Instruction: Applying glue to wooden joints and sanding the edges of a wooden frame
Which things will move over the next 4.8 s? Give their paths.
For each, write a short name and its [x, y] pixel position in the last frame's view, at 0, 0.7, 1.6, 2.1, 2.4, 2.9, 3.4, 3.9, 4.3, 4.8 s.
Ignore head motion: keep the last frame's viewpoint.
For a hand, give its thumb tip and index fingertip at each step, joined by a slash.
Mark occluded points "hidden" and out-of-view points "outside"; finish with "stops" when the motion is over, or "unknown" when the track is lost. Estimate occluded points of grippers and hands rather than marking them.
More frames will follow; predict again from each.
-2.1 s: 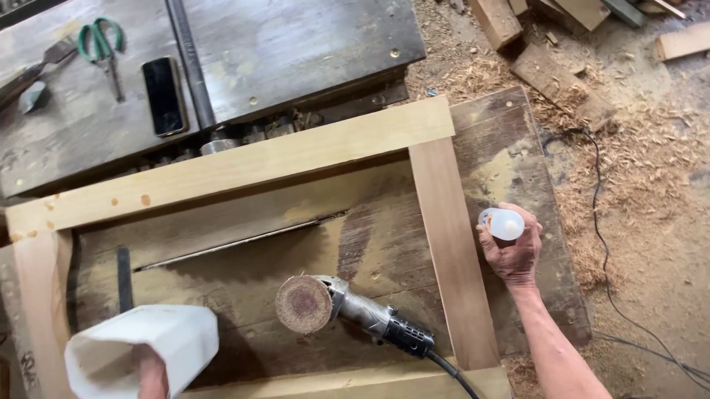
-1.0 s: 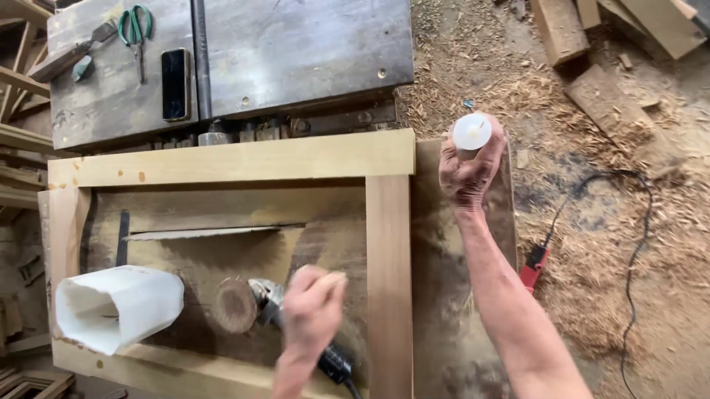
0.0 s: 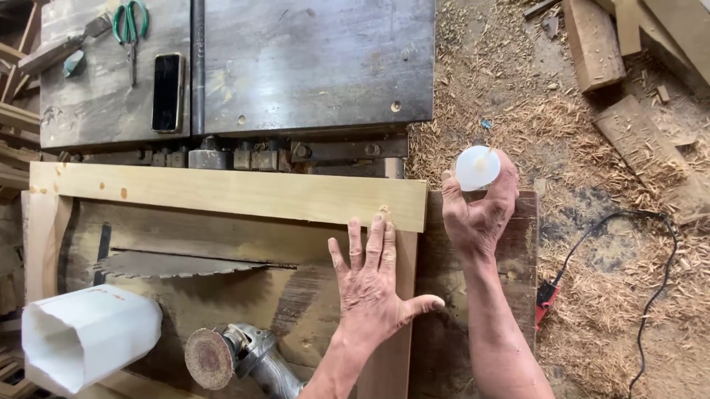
small white glue bottle: [477, 167] [482, 165] [483, 164] [483, 164] [484, 164] [483, 164] [479, 180] [440, 226] [340, 309] [347, 295]
left hand: [440, 301]/[388, 218] [454, 302]/[404, 217] [428, 322]/[393, 241] [431, 324]/[394, 245] [420, 296]/[378, 225] [440, 322]/[420, 233] [456, 310]/[438, 257] [447, 249]/[411, 203] [350, 328]/[316, 296] [356, 311]/[334, 275]
right hand: [450, 173]/[490, 149] [452, 172]/[491, 146] [458, 173]/[492, 143] [455, 172]/[492, 144] [453, 172]/[491, 144] [454, 172]/[492, 146] [454, 193]/[491, 157] [460, 265]/[438, 204] [487, 164]/[479, 150] [474, 166]/[468, 152]

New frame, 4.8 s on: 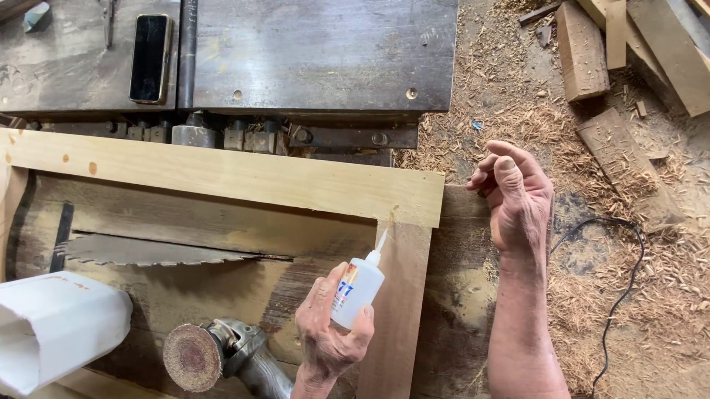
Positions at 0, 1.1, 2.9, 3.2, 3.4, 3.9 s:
small white glue bottle: [356, 290] [359, 296] [361, 398] outside outside [134, 316]
left hand: [365, 308]/[343, 269] [369, 315]/[346, 273] [331, 381]/[370, 350] outside outside [183, 293]/[136, 280]
right hand: [500, 161]/[491, 147] [504, 158]/[491, 146] [487, 167]/[474, 164] [488, 207]/[475, 195] [490, 355]/[484, 338] outside

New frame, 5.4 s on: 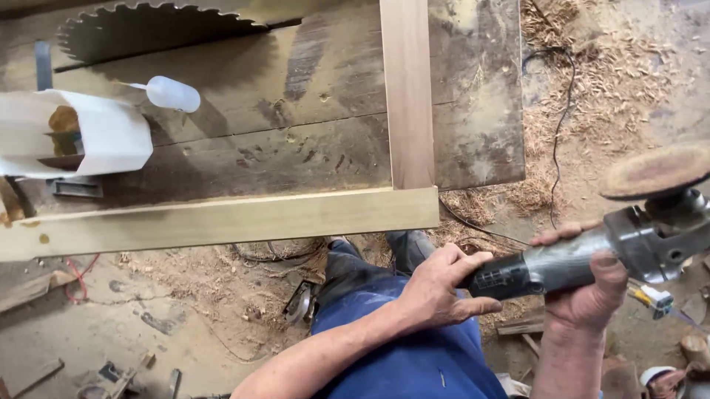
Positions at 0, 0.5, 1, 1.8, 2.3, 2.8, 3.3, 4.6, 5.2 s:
small white glue bottle: [172, 94] [172, 94] [172, 94] [172, 94] [172, 94] [319, 180] [556, 230] [479, 226] [465, 215]
angle grinder with sanding disc: [588, 255] [535, 312] [520, 107] [491, 96] [476, 94] stops
left hand: [495, 310]/[493, 254] [310, 235]/[311, 245] [497, 198]/[466, 172] [97, 128]/[104, 137] [99, 134]/[93, 140] [262, 220]/[266, 222] [416, 230]/[412, 195] [431, 240]/[432, 184] [418, 253]/[426, 197]
right hand: [597, 260]/[587, 229] [583, 313]/[556, 269] [490, 125]/[507, 111] [475, 103]/[493, 100] [200, 126]/[185, 63] [311, 202]/[315, 157] [535, 229]/[571, 211] [465, 235]/[476, 202] [449, 231]/[450, 204]

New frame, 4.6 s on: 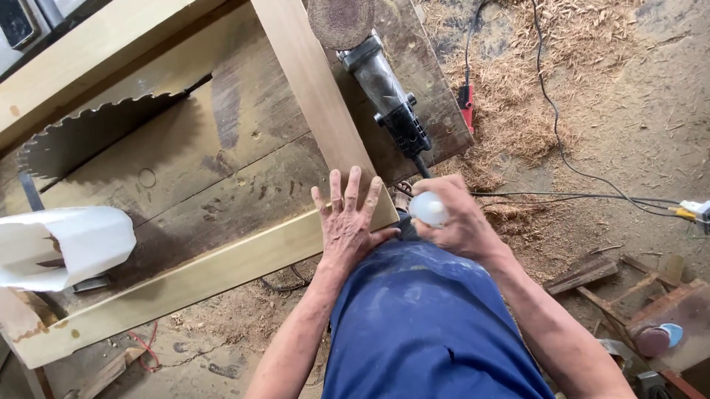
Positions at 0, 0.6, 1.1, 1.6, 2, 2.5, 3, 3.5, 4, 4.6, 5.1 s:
small white glue bottle: [428, 209] [411, 203] [408, 199] [407, 199] [410, 199] [409, 200] [412, 209] [395, 237] [335, 266] [339, 260] [336, 259]
left hand: [399, 234]/[379, 180] [391, 250]/[375, 196] [384, 253]/[369, 204] [398, 236]/[381, 179] [390, 241]/[377, 184] [394, 243]/[380, 191] [386, 266]/[371, 219] [397, 276]/[384, 226] [349, 274]/[325, 245] [354, 268]/[331, 241] [348, 270]/[329, 241]
right hand: [421, 222]/[417, 187] [403, 222]/[393, 197] [401, 217]/[388, 191] [397, 222]/[386, 192] [401, 223]/[390, 194] [399, 221]/[388, 192] [405, 225]/[393, 201] [376, 255]/[379, 224] [370, 261]/[366, 245] [374, 254]/[371, 242] [385, 249]/[381, 243]

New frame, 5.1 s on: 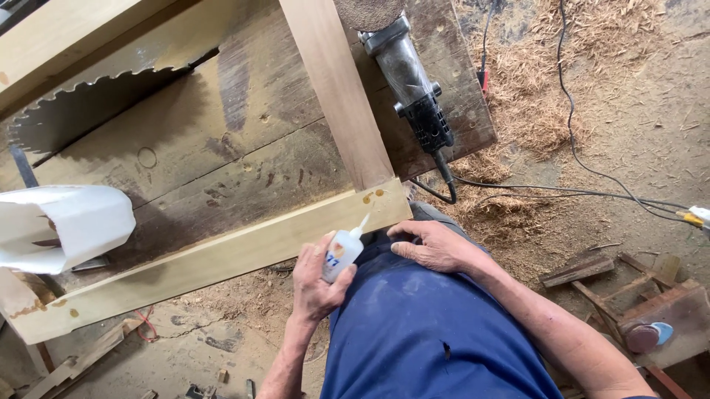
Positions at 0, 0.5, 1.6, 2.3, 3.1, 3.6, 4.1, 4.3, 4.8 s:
small white glue bottle: [342, 254] [284, 182] [234, 83] [234, 83] [234, 83] [234, 83] [234, 83] hidden hidden
angle grinder with sanding disc: [404, 71] [404, 71] [390, 70] [475, 109] [127, 389] [75, 358] outside outside outside
left hand: [353, 265]/[334, 234] [302, 184]/[270, 169] [255, 122]/[196, 97] [293, 299]/[280, 283] [196, 363]/[216, 361] [99, 363]/[118, 311] outside [70, 391]/[76, 382] [93, 379]/[117, 352]
right hand: [392, 245]/[387, 237] [409, 195]/[395, 170] [425, 120]/[447, 84] [456, 100]/[456, 84] unknown

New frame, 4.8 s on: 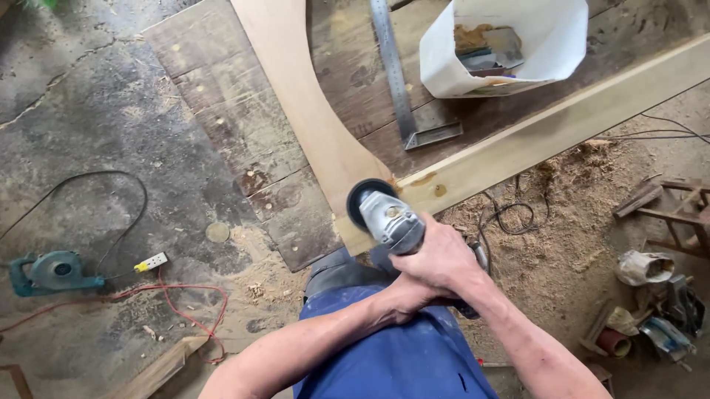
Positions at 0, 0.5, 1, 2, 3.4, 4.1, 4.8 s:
angle grinder with sanding disc: [402, 233] [483, 214] [432, 213] [404, 216] [531, 202] [423, 208] [388, 240]
left hand: [463, 286]/[457, 261] [518, 284]/[509, 251] [493, 281]/[483, 255] [468, 280]/[461, 259] [558, 275]/[550, 271] [496, 273]/[481, 241] [463, 297]/[465, 259]
right hand: [388, 260]/[412, 232] [458, 240]/[478, 219] [409, 239]/[434, 211] [381, 242]/[408, 215] [505, 224]/[515, 217] [399, 235]/[425, 208] [383, 262]/[406, 236]

